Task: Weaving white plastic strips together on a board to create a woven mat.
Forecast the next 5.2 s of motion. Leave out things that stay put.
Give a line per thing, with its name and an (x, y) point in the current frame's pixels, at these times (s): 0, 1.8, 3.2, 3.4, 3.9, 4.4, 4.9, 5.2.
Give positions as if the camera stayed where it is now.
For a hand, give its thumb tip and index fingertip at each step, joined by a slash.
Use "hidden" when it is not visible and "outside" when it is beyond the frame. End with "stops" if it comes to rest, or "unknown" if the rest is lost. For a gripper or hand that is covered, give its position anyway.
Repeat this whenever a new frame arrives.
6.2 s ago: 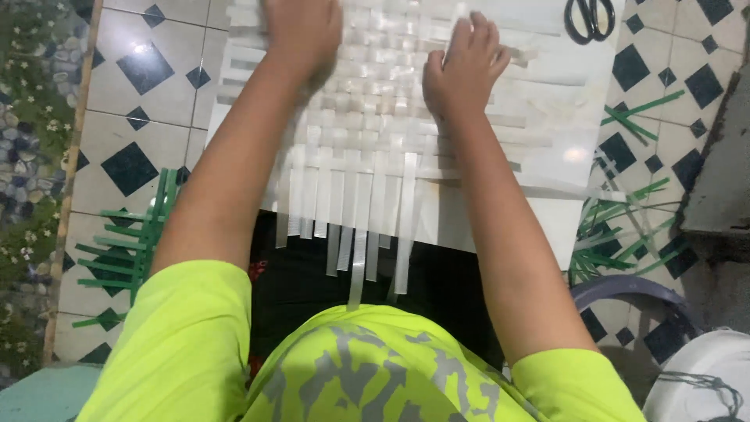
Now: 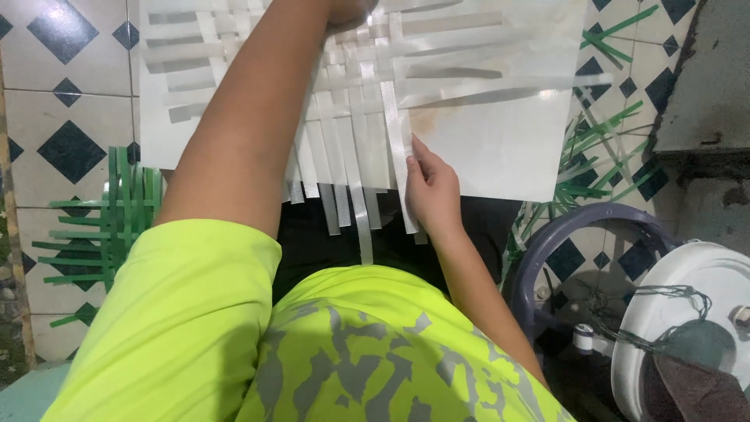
right hand: (411, 156)/(414, 135) (445, 196)/(443, 177) (409, 112)/(408, 78) (415, 109)/(417, 76) (425, 125)/(415, 94) (411, 123)/(398, 108) (381, 149)/(370, 115) (380, 152)/(369, 114)

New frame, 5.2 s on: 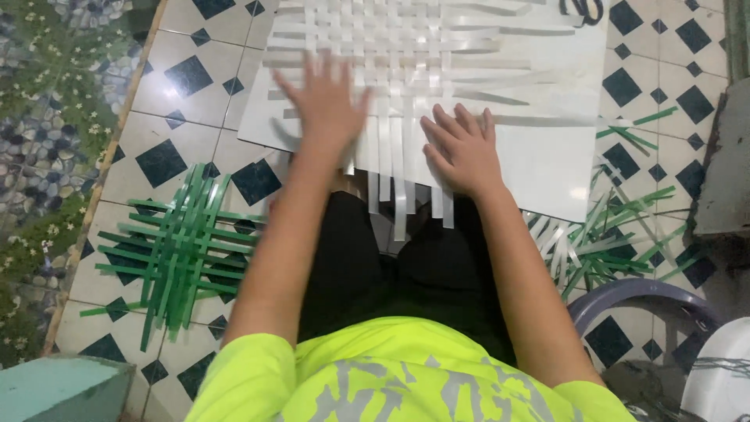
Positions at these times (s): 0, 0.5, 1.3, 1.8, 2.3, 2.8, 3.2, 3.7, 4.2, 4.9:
left hand: (373, 84)/(346, 56) (419, 114)/(401, 73) (421, 113)/(403, 72) stops
right hand: (427, 146)/(420, 120) (426, 141)/(427, 107) (438, 145)/(435, 136) (437, 160)/(457, 167) (430, 145)/(454, 151) (449, 129)/(443, 148) (449, 133)/(454, 150) (449, 136)/(445, 155) (451, 138)/(442, 151) (464, 130)/(461, 155)

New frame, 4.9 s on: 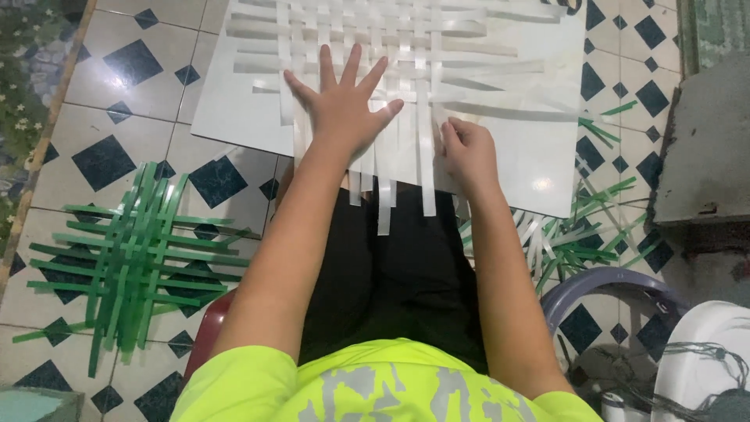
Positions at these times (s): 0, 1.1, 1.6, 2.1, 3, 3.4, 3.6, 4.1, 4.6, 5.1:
left hand: (403, 100)/(384, 57) (404, 93)/(386, 56) (405, 94)/(386, 56) (390, 80)/(382, 50) (378, 78)/(377, 45) (376, 77)/(377, 45) (377, 76)/(375, 44) (394, 81)/(374, 42) (387, 77)/(375, 42) (389, 79)/(377, 44)
right hand: (448, 123)/(445, 150) (444, 15)/outside (440, 16)/outside unknown

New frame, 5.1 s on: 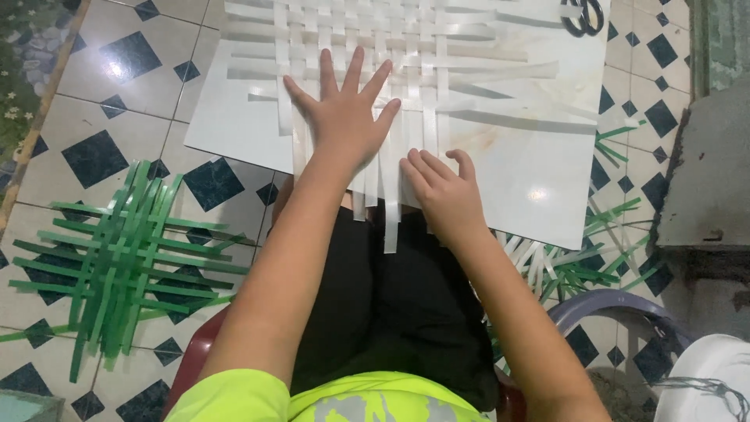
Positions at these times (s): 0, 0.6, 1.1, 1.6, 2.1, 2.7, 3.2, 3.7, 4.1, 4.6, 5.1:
right hand: (428, 175)/(408, 163) (422, 182)/(406, 176) (421, 191)/(405, 180) (449, 220)/(434, 187) (447, 217)/(427, 195) (452, 229)/(428, 209) (437, 249)/(446, 200) (493, 227)/(478, 206) (423, 222)/(415, 189) (426, 220)/(413, 191) (458, 219)/(442, 192)

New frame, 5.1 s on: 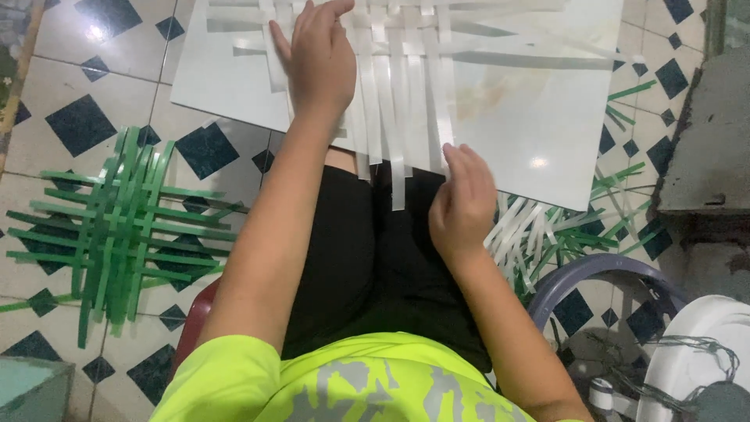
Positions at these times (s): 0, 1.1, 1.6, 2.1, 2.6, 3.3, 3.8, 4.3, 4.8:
left hand: (332, 32)/(356, 11) (383, 69)/(395, 40) (382, 70)/(394, 40) (380, 67)/(393, 36) (377, 61)/(392, 28) (378, 60)/(392, 28) (379, 51)/(393, 18) stops
right hand: (462, 181)/(446, 152) (425, 199)/(409, 153) (421, 189)/(411, 148) (418, 175)/(410, 134) (413, 192)/(405, 153) (408, 217)/(396, 181) (405, 197)/(410, 170) stops

